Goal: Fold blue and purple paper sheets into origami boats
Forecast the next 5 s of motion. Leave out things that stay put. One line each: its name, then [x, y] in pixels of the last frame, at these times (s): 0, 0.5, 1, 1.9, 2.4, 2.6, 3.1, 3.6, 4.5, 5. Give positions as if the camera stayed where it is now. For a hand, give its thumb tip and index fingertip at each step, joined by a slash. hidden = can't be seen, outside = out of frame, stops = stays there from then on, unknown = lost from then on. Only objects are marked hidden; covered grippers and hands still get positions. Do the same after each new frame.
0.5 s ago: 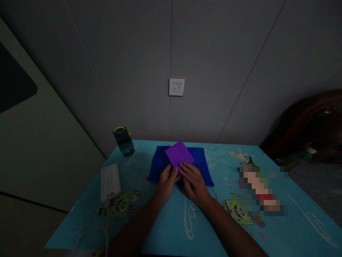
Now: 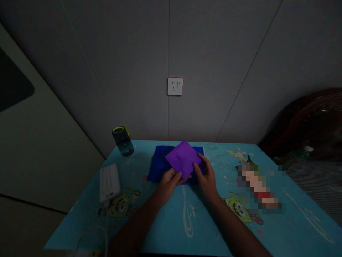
purple paper sheet: [183, 158] [176, 166] [178, 169] [180, 166] [186, 169] [189, 167] [187, 170] [187, 171] [188, 172] [182, 159]
left hand: [182, 172]/[186, 167] [183, 175]/[187, 179] [187, 180]/[191, 182] [184, 177]/[186, 176] [169, 177]/[176, 157] [181, 181]/[176, 157] [181, 171]/[182, 175] [183, 172]/[182, 178] [183, 171]/[183, 178] [175, 166]/[175, 163]
right hand: [195, 165]/[197, 155] [189, 170]/[189, 158] [193, 166]/[191, 175] [193, 165]/[189, 165] [195, 164]/[189, 169] [198, 161]/[193, 164] [195, 165]/[193, 170] [191, 168]/[190, 170] [202, 160]/[194, 163] [188, 173]/[185, 162]

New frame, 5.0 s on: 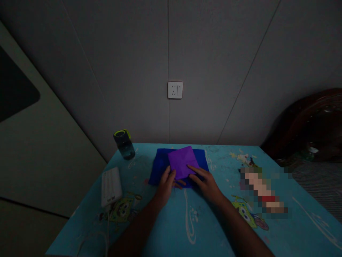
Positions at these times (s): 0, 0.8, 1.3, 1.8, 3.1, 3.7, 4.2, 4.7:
purple paper sheet: [183, 162] [185, 170] [186, 171] [189, 175] [184, 173] [188, 173] [181, 173] [180, 172]
left hand: [176, 169]/[177, 166] [177, 175]/[177, 169] [180, 178]/[182, 172] [179, 174]/[180, 178] [174, 170]/[172, 173] [180, 174]/[181, 174] [174, 167]/[177, 168] [170, 165]/[173, 166]
right hand: [189, 176]/[187, 166] [196, 173]/[192, 171] [197, 170]/[195, 173] [199, 168]/[199, 175] [197, 170]/[193, 170] [199, 167]/[198, 160] [189, 174]/[185, 167] [182, 183]/[178, 175]

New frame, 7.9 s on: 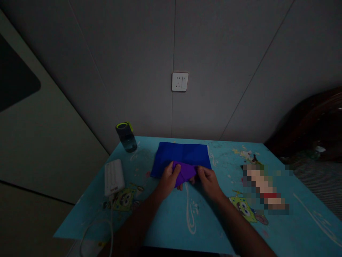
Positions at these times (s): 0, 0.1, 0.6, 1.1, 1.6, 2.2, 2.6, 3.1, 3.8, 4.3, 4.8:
purple paper sheet: [184, 173] [185, 171] [181, 171] [189, 167] [189, 167] [189, 164] [187, 164] [189, 165] [191, 180] [191, 178] [194, 173]
left hand: [181, 164]/[182, 168] [179, 162]/[182, 163] [182, 166]/[183, 164] [186, 174]/[184, 159] [184, 178]/[181, 158] [176, 165]/[183, 160] [189, 172]/[186, 161] [189, 172]/[185, 162] [190, 177]/[190, 172] [185, 173]/[185, 169] [183, 174]/[181, 168]
right hand: [197, 168]/[193, 181] [193, 173]/[189, 179] [182, 180]/[184, 160] [191, 174]/[191, 158] [194, 172]/[193, 159] [200, 170]/[193, 166] [193, 169]/[194, 162] [193, 167]/[191, 164] [190, 171]/[189, 174] [197, 167]/[196, 171] [211, 163]/[207, 162]

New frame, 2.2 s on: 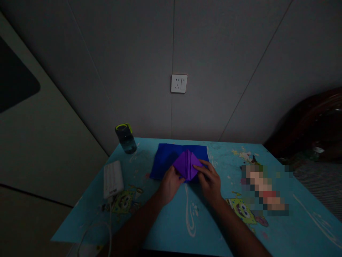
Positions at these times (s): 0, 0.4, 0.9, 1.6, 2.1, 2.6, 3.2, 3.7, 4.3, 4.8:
purple paper sheet: [188, 165] [186, 165] [188, 166] [190, 182] [191, 180] [193, 174] [193, 187] [183, 172] [190, 177] [196, 178]
left hand: [175, 166]/[182, 162] [188, 174]/[185, 163] [188, 173]/[184, 163] [189, 178]/[189, 173] [184, 174]/[184, 171] [182, 175]/[180, 169] [189, 191]/[190, 174] [183, 170]/[182, 163] [187, 174]/[189, 163] [192, 185]/[195, 168]
right hand: [199, 171]/[192, 168] [192, 171]/[193, 163] [192, 168]/[190, 165] [189, 173]/[189, 176] [197, 168]/[196, 173] [210, 164]/[206, 164] [206, 167]/[203, 165] [190, 172]/[189, 160] [189, 170]/[189, 166] [200, 165]/[196, 161]

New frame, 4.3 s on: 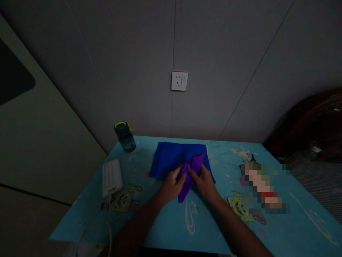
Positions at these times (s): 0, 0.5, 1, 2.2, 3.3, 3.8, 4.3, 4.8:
purple paper sheet: [190, 176] [196, 177] [196, 175] [187, 174] [189, 171] [192, 168] [201, 168] [204, 171]
left hand: [187, 173]/[189, 162] [192, 183]/[195, 167] [193, 181]/[196, 167] [194, 181]/[193, 177] [192, 174]/[193, 175] [193, 179]/[196, 180] [192, 182]/[197, 189] [197, 188]/[196, 195]
right hand: [189, 169]/[189, 165] [200, 164]/[196, 160] [206, 162]/[198, 158] [193, 169]/[189, 171] [193, 167]/[191, 174] [199, 163]/[195, 170] [218, 155]/[209, 157] [222, 153]/[212, 157]

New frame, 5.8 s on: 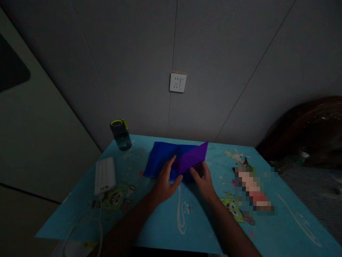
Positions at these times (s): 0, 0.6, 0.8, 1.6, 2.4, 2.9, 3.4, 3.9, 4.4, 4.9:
purple paper sheet: [190, 159] [178, 168] [176, 167] [179, 174] [182, 172] [182, 174] [183, 179] [184, 184] [169, 163] [170, 164]
left hand: [180, 175]/[176, 157] [174, 165]/[175, 158] [175, 166]/[176, 160] [183, 177]/[182, 163] [178, 171]/[180, 161] [181, 174]/[183, 163] [180, 176]/[185, 166] [180, 179]/[187, 171] [166, 166]/[167, 155] [171, 164]/[169, 156]
right hand: [190, 168]/[192, 159] [187, 178]/[180, 175] [186, 178]/[178, 175] [183, 173]/[185, 163] [186, 169]/[181, 165] [185, 171]/[182, 162] [191, 164]/[190, 158] [193, 166]/[191, 163] [176, 182]/[175, 173] [169, 193]/[174, 184]

